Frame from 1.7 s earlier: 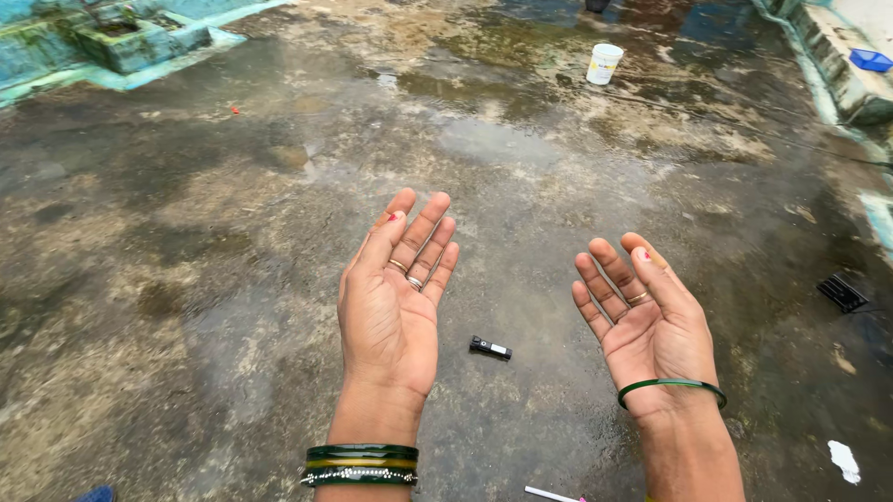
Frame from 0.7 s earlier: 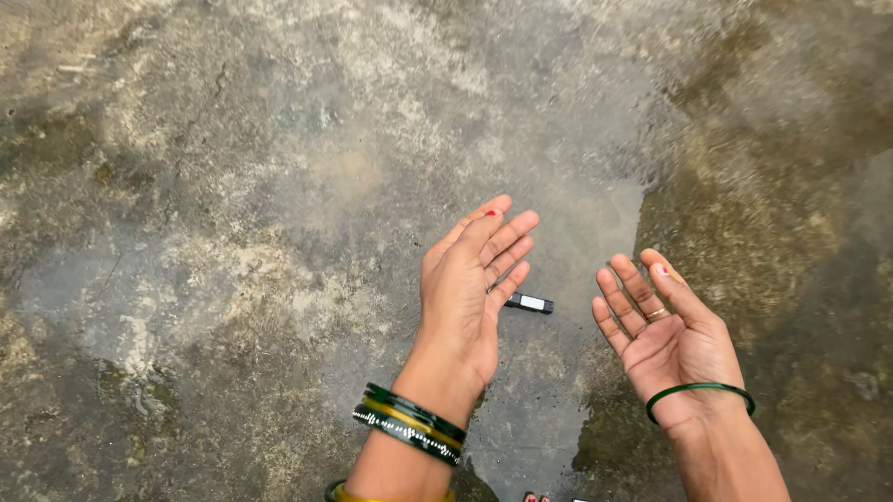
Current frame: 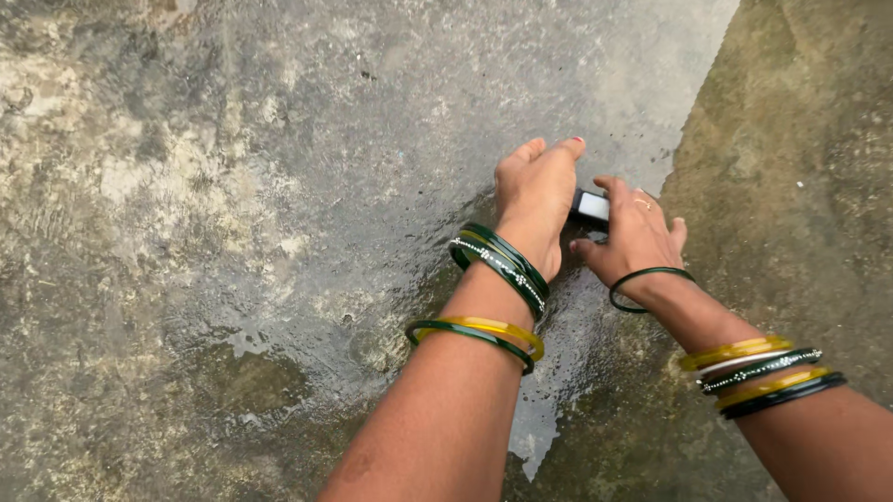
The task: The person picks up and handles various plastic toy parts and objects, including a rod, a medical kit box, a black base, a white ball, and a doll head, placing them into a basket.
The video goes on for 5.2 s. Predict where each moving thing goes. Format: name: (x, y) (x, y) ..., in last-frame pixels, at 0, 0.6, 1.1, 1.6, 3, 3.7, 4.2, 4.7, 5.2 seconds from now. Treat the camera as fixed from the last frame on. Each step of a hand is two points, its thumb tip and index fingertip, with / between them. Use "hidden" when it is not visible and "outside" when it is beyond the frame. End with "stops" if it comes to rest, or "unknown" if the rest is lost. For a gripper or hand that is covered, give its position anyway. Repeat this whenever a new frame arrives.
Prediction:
black flashlight with white panel: (586, 208) (694, 230) hidden hidden hidden hidden outside hidden outside
left hand: (577, 143)/(539, 144) (749, 179)/(659, 107) unknown
right hand: (575, 243)/(600, 183) (699, 310)/(669, 275) unknown

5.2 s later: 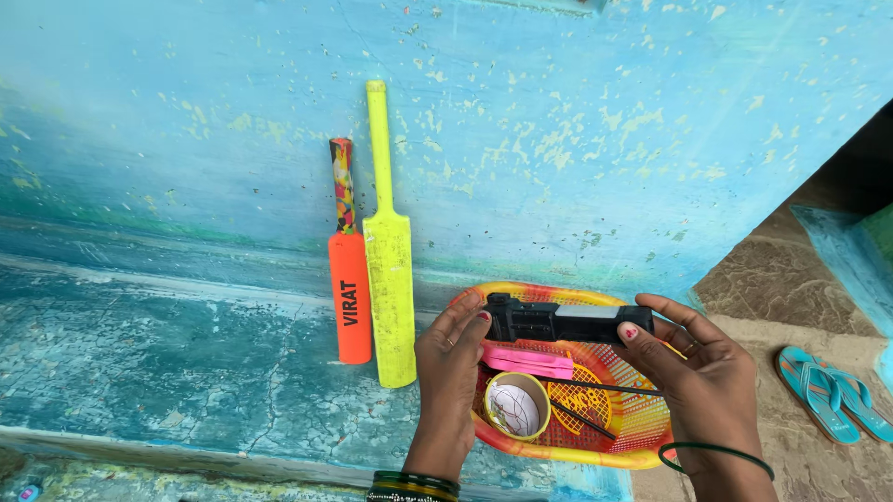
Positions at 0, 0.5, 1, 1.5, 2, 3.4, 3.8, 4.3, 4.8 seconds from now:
black flashlight with white panel: (564, 322) (511, 328) (487, 345) (499, 348) (522, 353) hidden hidden hidden hidden
left hand: (485, 318)/(478, 299) (476, 322)/(469, 310) (482, 327)/(480, 318) (506, 302)/(500, 291) (642, 295)/(650, 275) unknown
right hand: (632, 337)/(641, 303) (535, 334)/(542, 311) (496, 356)/(499, 336) (594, 306)/(586, 303) (862, 429)/(808, 406) unknown

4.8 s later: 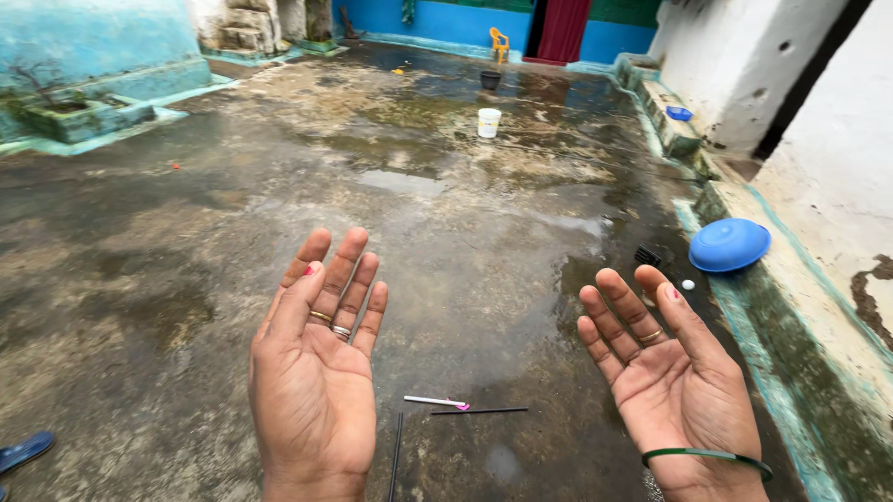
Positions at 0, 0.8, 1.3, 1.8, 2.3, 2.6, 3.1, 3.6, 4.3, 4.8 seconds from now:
black plastic toy vehicle base: (646, 257) (646, 257) (646, 257) (646, 257) (646, 257) (646, 257) (646, 257) (646, 257) (646, 257) (668, 219)
left hand: (308, 272)/(320, 236) (637, 172)/(639, 159) (674, 91)/(684, 88) (712, 78)/(726, 78) (745, 75)/(758, 75) (746, 69)/(758, 69) (772, 54)/(780, 55) (790, 42)/(797, 44) (757, 72)/(760, 76) (715, 141)/(715, 151)
right hand: (675, 289)/(644, 275) outside/(862, 208) outside/(889, 169) outside/(889, 149) outside/(885, 120) (888, 108)/(872, 109) (874, 81)/(860, 84) (868, 74)/(858, 77) (823, 97)/(813, 100) (753, 158)/(744, 163)

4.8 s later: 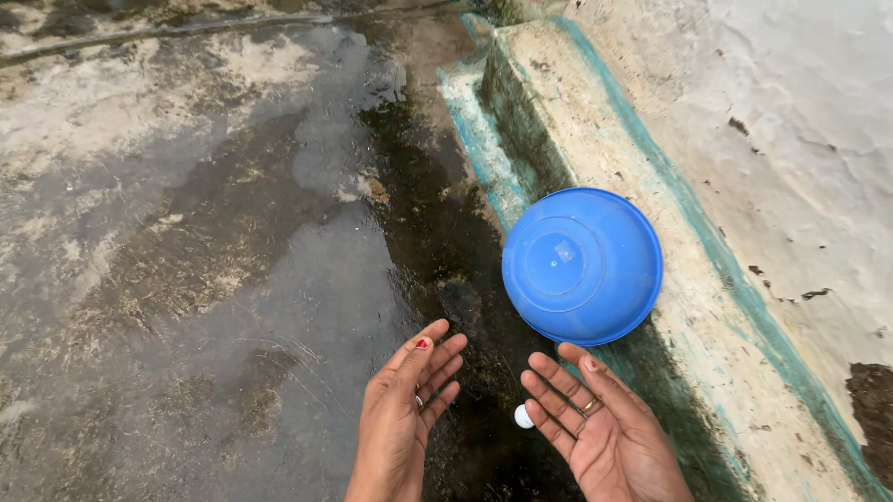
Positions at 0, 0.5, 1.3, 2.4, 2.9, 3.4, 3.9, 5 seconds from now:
black plastic toy vehicle base: (459, 398) (444, 370) (523, 323) hidden hidden hidden hidden hidden
left hand: (423, 330)/(445, 325) (429, 329)/(438, 333) (467, 284)/(475, 292) unknown
right hand: (598, 355)/(565, 349) (470, 359)/(470, 356) (511, 339)/(510, 334) unknown

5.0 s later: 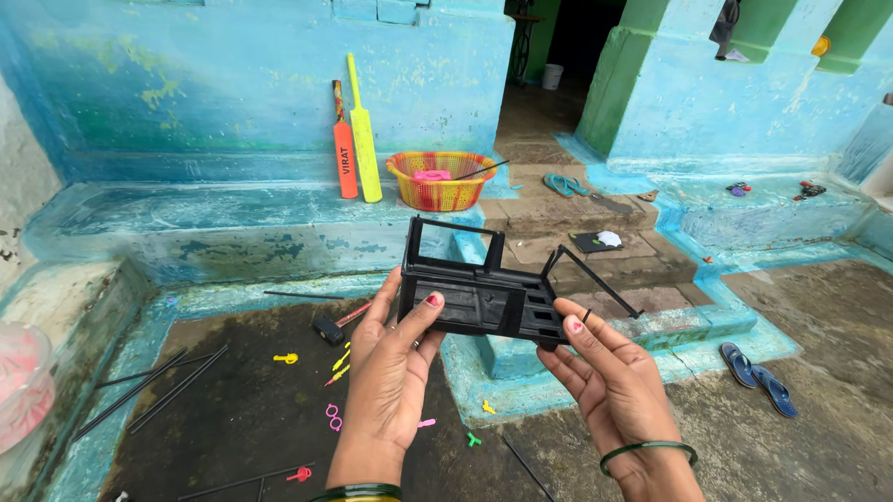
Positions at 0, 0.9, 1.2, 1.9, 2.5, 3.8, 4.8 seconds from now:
black plastic toy vehicle base: (484, 300) (490, 154) (482, 136) (459, 89) (464, 125) hidden hidden
left hand: (433, 304)/(406, 266) (469, 153)/(443, 147) (463, 132)/(441, 128) (441, 84)/(435, 87) (445, 128)/(441, 133) (390, 79)/(382, 82) (358, 68)/(325, 73)
right hand: (577, 327)/(559, 312) (542, 157)/(531, 156) (524, 140)/(516, 140) (493, 93)/(490, 97) (487, 120)/(487, 123) (417, 86)/(414, 90) (326, 35)/(307, 53)

